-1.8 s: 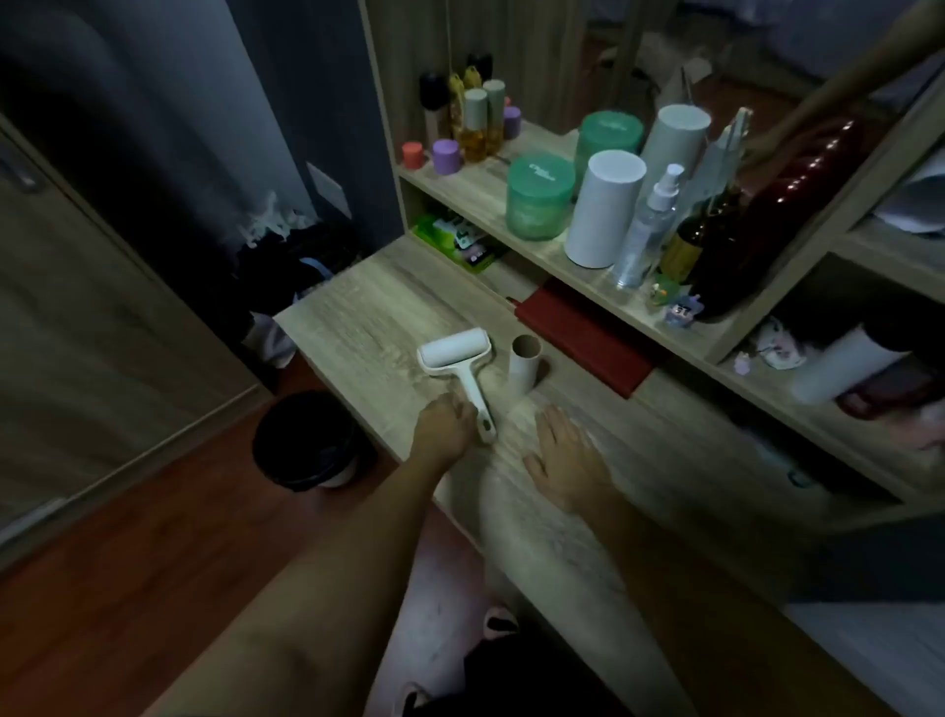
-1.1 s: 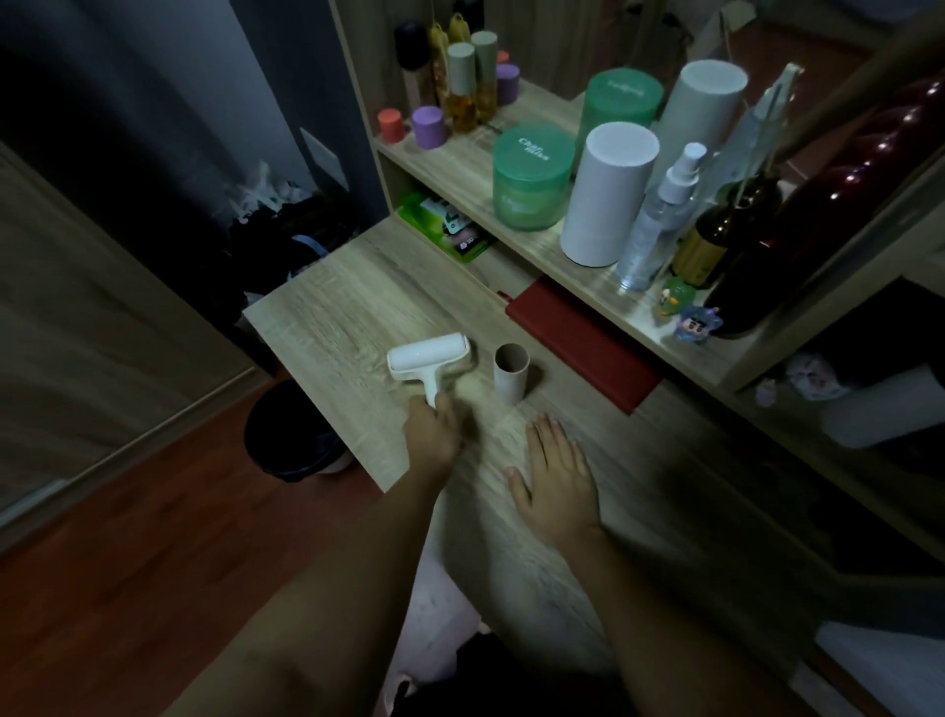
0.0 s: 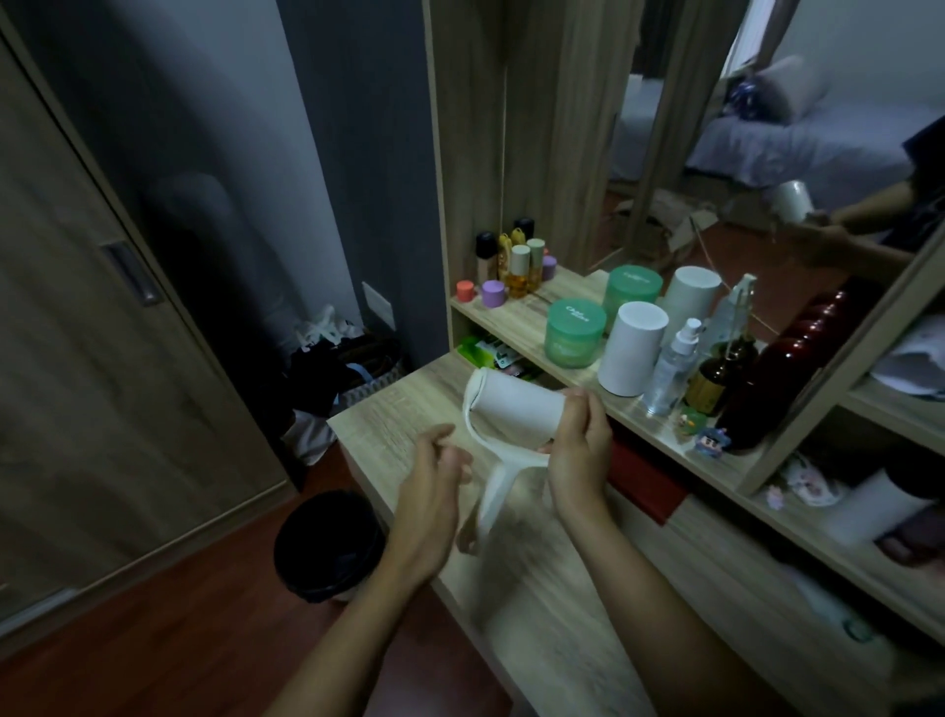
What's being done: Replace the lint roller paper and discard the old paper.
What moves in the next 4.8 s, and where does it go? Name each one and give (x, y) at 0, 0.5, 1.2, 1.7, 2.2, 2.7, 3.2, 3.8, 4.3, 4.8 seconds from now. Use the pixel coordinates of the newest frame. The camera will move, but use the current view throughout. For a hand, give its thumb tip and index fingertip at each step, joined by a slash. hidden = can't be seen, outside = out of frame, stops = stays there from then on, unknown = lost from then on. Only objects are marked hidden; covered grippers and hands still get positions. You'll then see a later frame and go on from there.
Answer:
white lint roller handle: (503, 470) (536, 491) (550, 512) (550, 513) (545, 519) (564, 512) (562, 502) (603, 515) (629, 606) (642, 603)
white lint paper roll: (521, 404) (533, 415) (539, 429) (542, 427) (542, 430) (534, 426) (513, 424) (497, 432) (517, 470) (538, 479)
round white end cap: hidden hidden hidden hidden hidden hidden hidden (548, 418) (561, 456) (584, 472)
round white end cap: (475, 390) (480, 414) (480, 428) (483, 425) hidden hidden hidden hidden hidden hidden
left hand: (466, 450)/(462, 425) (504, 424)/(488, 397) (516, 438)/(470, 436) (510, 427)/(488, 374) (510, 418)/(507, 373) (519, 426)/(501, 381) (480, 430)/(453, 389) (463, 435)/(450, 416) (483, 469)/(477, 460) (508, 477)/(496, 462)
right hand: (575, 393)/(552, 395) (590, 398)/(563, 403) (597, 404)/(567, 406) (607, 403)/(579, 412) (603, 416)/(575, 422) (595, 405)/(570, 412) (580, 422)/(556, 394) (595, 427)/(567, 398) (616, 545)/(603, 538) (618, 537)/(615, 528)

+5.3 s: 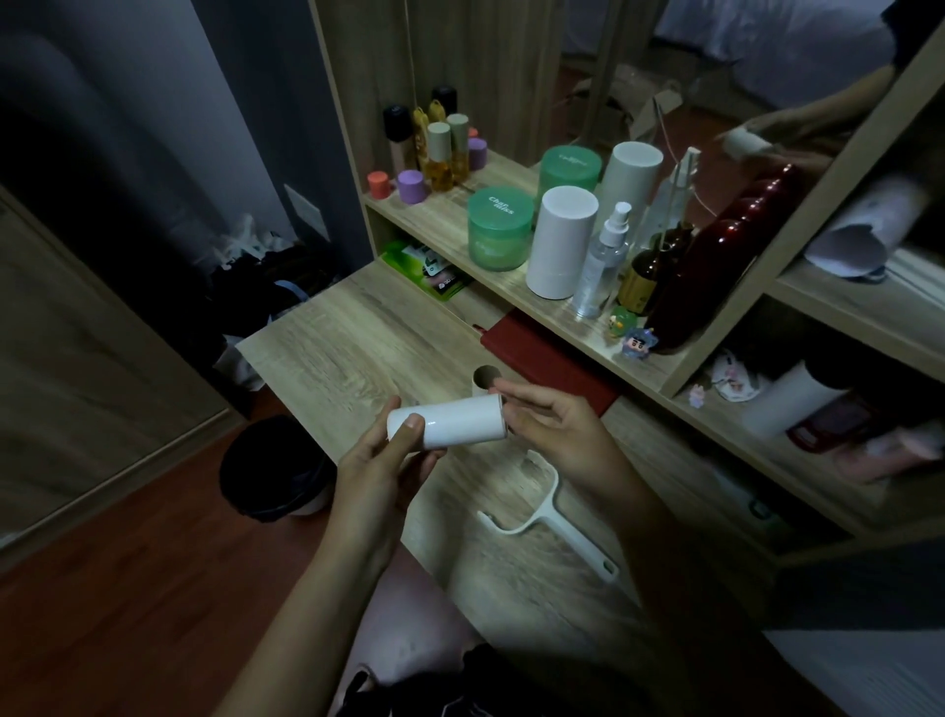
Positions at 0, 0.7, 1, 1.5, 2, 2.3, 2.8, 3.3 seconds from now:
white lint paper roll: (447, 423) (402, 435) (393, 441) (465, 431) (511, 418) (534, 415) (528, 399) (286, 389)
round white end cap: (505, 415) (486, 465) stops
round white end cap: hidden hidden hidden (416, 433) (437, 466) (446, 481) stops
left hand: (417, 417)/(402, 392) (372, 431)/(351, 410) (361, 439)/(339, 418) (437, 423)/(428, 402) (439, 433)/(417, 412) (458, 495)/(446, 468) (418, 444)/(398, 427) (162, 399)/(182, 418)
right hand: (504, 411)/(492, 383) (487, 457)/(484, 447) (490, 456)/(485, 449) (497, 394)/(481, 395) (523, 406)/(530, 411) (542, 410)/(555, 414) (536, 392)/(541, 397) (279, 381)/(288, 383)

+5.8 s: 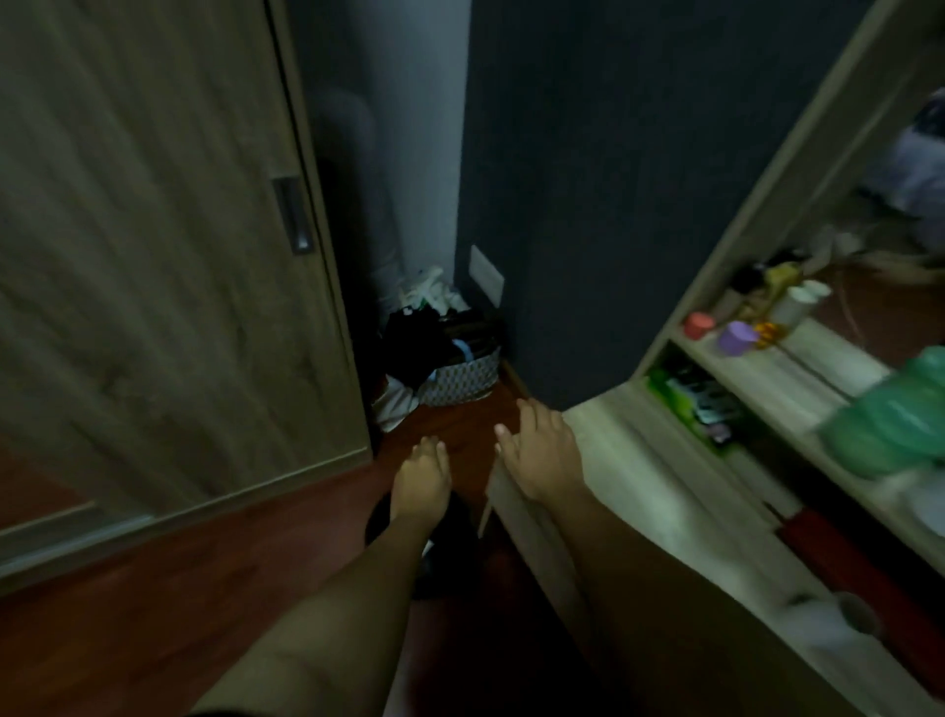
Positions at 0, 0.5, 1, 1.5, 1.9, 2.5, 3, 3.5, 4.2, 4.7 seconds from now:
white lint paper roll: (830, 619) (830, 619) (830, 619) (829, 625) outside outside outside (912, 691) (907, 701) (921, 706)
round white end cap: outside outside outside (790, 716) (896, 679) (931, 709) (898, 696) hidden hidden hidden
left hand: (446, 449)/(436, 447) (680, 576)/(653, 550) outside/(776, 686) outside/(785, 674) (926, 711)/(898, 663) outside/(936, 684) (934, 707)/(898, 671) (869, 693)/(854, 673) (855, 686)/(866, 683) (857, 686)/(877, 686)
right hand: (517, 428)/(537, 406) (764, 554)/(756, 508) (837, 639)/(815, 585) (842, 629)/(818, 573) outside outside outside outside/(790, 692) outside outside

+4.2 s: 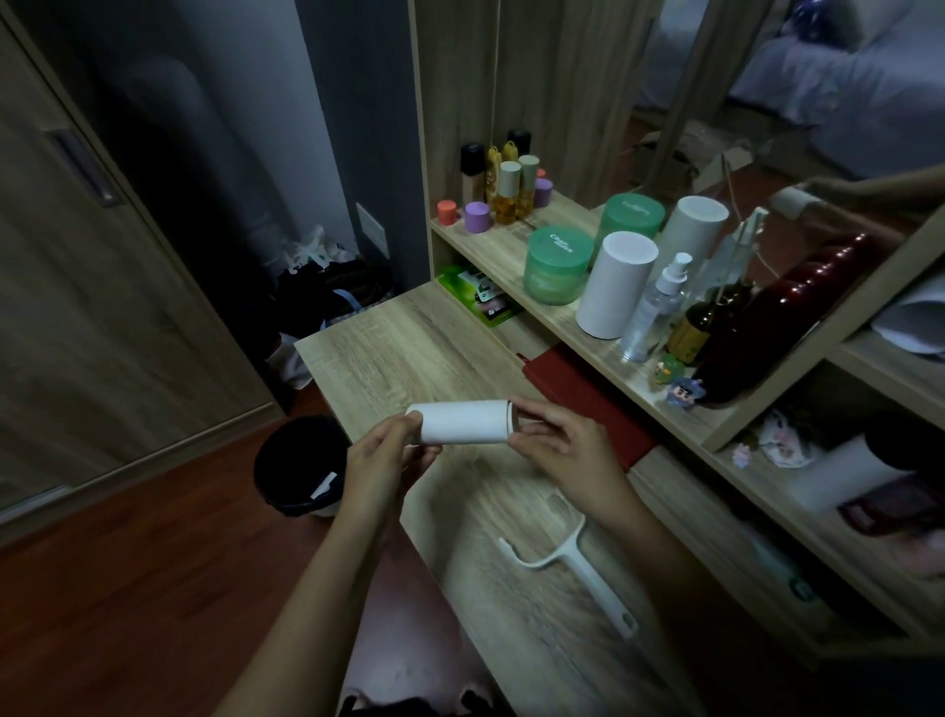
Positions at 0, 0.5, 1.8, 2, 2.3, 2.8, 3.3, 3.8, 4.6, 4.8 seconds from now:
white lint roller handle: (570, 551) (570, 551) (570, 551) (566, 553) (562, 506) (550, 453) (540, 452) (532, 452) (529, 456) (522, 444)
white lint paper roll: (459, 421) (464, 421) (488, 404) (490, 410) (481, 421) (488, 433) (482, 432) (475, 416) (490, 414) (483, 406)
round white end cap: (514, 420) (514, 417) (507, 398) (508, 404) (500, 422) (492, 480) (483, 480) hidden hidden hidden
left hand: (415, 415)/(423, 411) (421, 416)/(433, 413) (465, 398)/(466, 408) (469, 404)/(470, 415) (460, 403)/(460, 409) (481, 410)/(487, 393) (488, 414)/(481, 386) (504, 434)/(471, 386) (515, 443)/(484, 383) (502, 426)/(472, 379)
right hand: (510, 438)/(511, 393) (511, 434)/(509, 400) (569, 489)/(596, 479) (570, 524)/(586, 543) (565, 473)/(563, 502) (543, 416)/(562, 452) (537, 418)/(558, 446) (533, 416)/(553, 452) (534, 415)/(548, 452) (528, 418)/(528, 448)

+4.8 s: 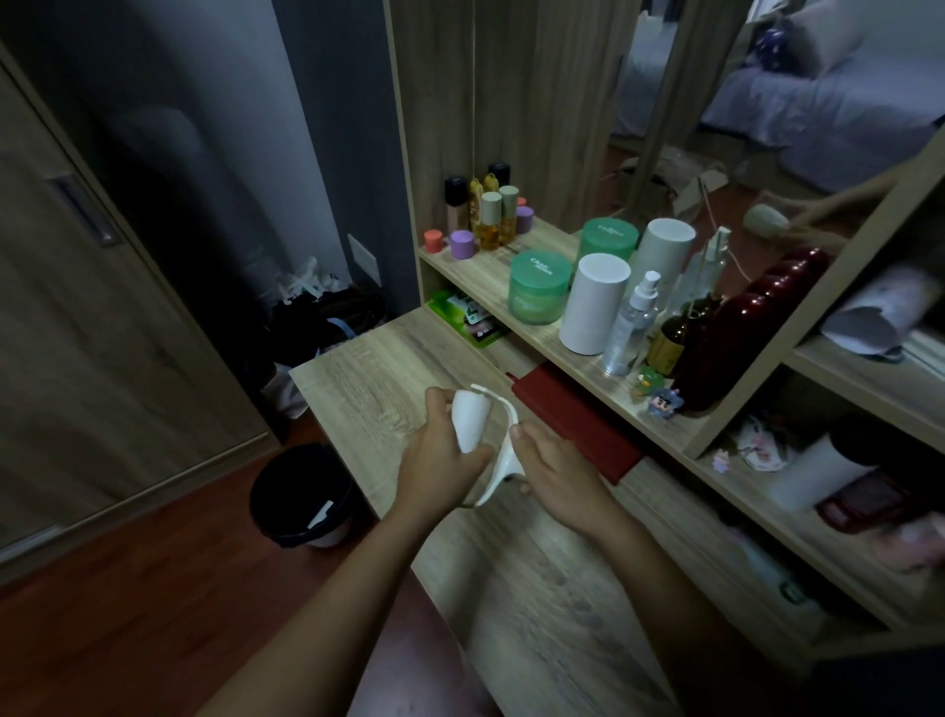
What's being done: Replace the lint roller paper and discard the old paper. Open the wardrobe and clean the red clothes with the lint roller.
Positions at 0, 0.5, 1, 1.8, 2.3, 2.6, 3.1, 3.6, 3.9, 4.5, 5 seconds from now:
white lint roller handle: (508, 457) (509, 465) (539, 443) (513, 431) (304, 380) (125, 351) (4, 258) (99, 176) (110, 160) (22, 165) outside
white lint paper roll: (470, 421) (482, 418) (499, 403) (475, 389) (293, 347) (131, 316) (24, 231) (112, 161) (122, 149) (39, 153) outside
round white end cap: hidden hidden (457, 439) (431, 425) (201, 371) (88, 344) outside (85, 177) (97, 164) (11, 169) outside
wooden sliding wardrobe door: (96, 333) (96, 333) (96, 333) (96, 333) (96, 333) (96, 333) (96, 333) (96, 333) outside outside outside
left hand: (489, 441)/(459, 397) (483, 436)/(485, 372) (445, 382)/(442, 347) (392, 382)/(398, 377) (242, 374)/(263, 351) outside/(12, 318) outside (62, 243)/(60, 249) (82, 220)/(97, 220) (15, 242)/(31, 239) outside
right hand: (512, 431)/(515, 461) (517, 451)/(498, 451) (547, 427)/(527, 428) (523, 413)/(500, 411) (318, 388)/(330, 381) (136, 363)/(160, 353) (40, 273)/(58, 278) (117, 190)/(132, 193) (129, 177)/(141, 177) (46, 181)/(62, 186) outside

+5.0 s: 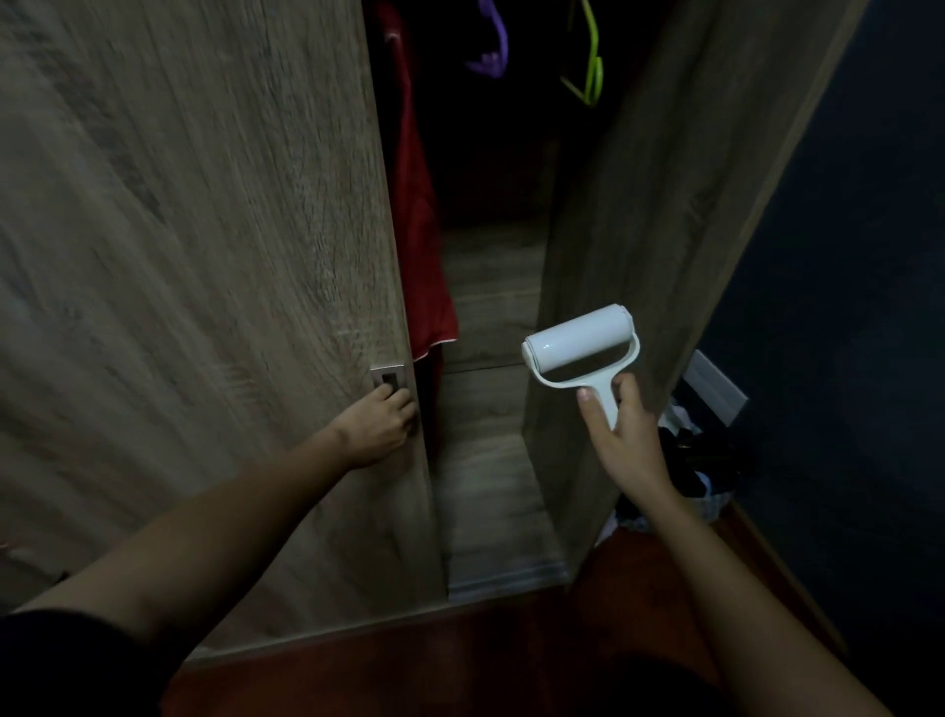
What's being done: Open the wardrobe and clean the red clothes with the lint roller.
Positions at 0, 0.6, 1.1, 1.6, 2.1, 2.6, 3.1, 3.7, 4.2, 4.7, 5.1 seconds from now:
white lint roller handle: (601, 384) (512, 394) (497, 373) (566, 335) (450, 262) (330, 289) (294, 315) (287, 183) (323, 295) (345, 346) (354, 399)
white lint paper roll: (579, 339) (484, 346) (470, 324) (543, 285) (418, 219) (272, 272) (240, 292) (236, 140) (288, 275) (313, 329) (333, 392)
round white end cap: (530, 355) (438, 370) (423, 344) (495, 302) (378, 237) (241, 304) (204, 323) hidden hidden hidden hidden
wooden sliding wardrobe door: (214, 325) (24, 355) outside stops
red polo shirt on hanger: (419, 237) (419, 237) (419, 237) (419, 236) (338, 284) (331, 249) (287, 244) (306, 253) (297, 249) (290, 243) (288, 216)
left hand: (388, 432)/(359, 434) (254, 447)/(258, 434) (318, 402)/(303, 400) (411, 260)/(412, 270) (144, 185)/(130, 204) (105, 181)/(86, 233) (95, 181)/(74, 235) (94, 183)/(72, 239) (96, 181)/(91, 226) (92, 183)/(82, 231) (90, 182)/(77, 230)
right hand: (581, 391)/(593, 397) (492, 403)/(511, 410) (476, 381)/(493, 387) (542, 339)/(552, 344) (433, 279)/(436, 276) (316, 300)/(319, 304) (281, 330)/(296, 332) (277, 195)/(279, 216) (319, 289)/(325, 306) (337, 347)/(347, 363) (352, 399)/(362, 402)

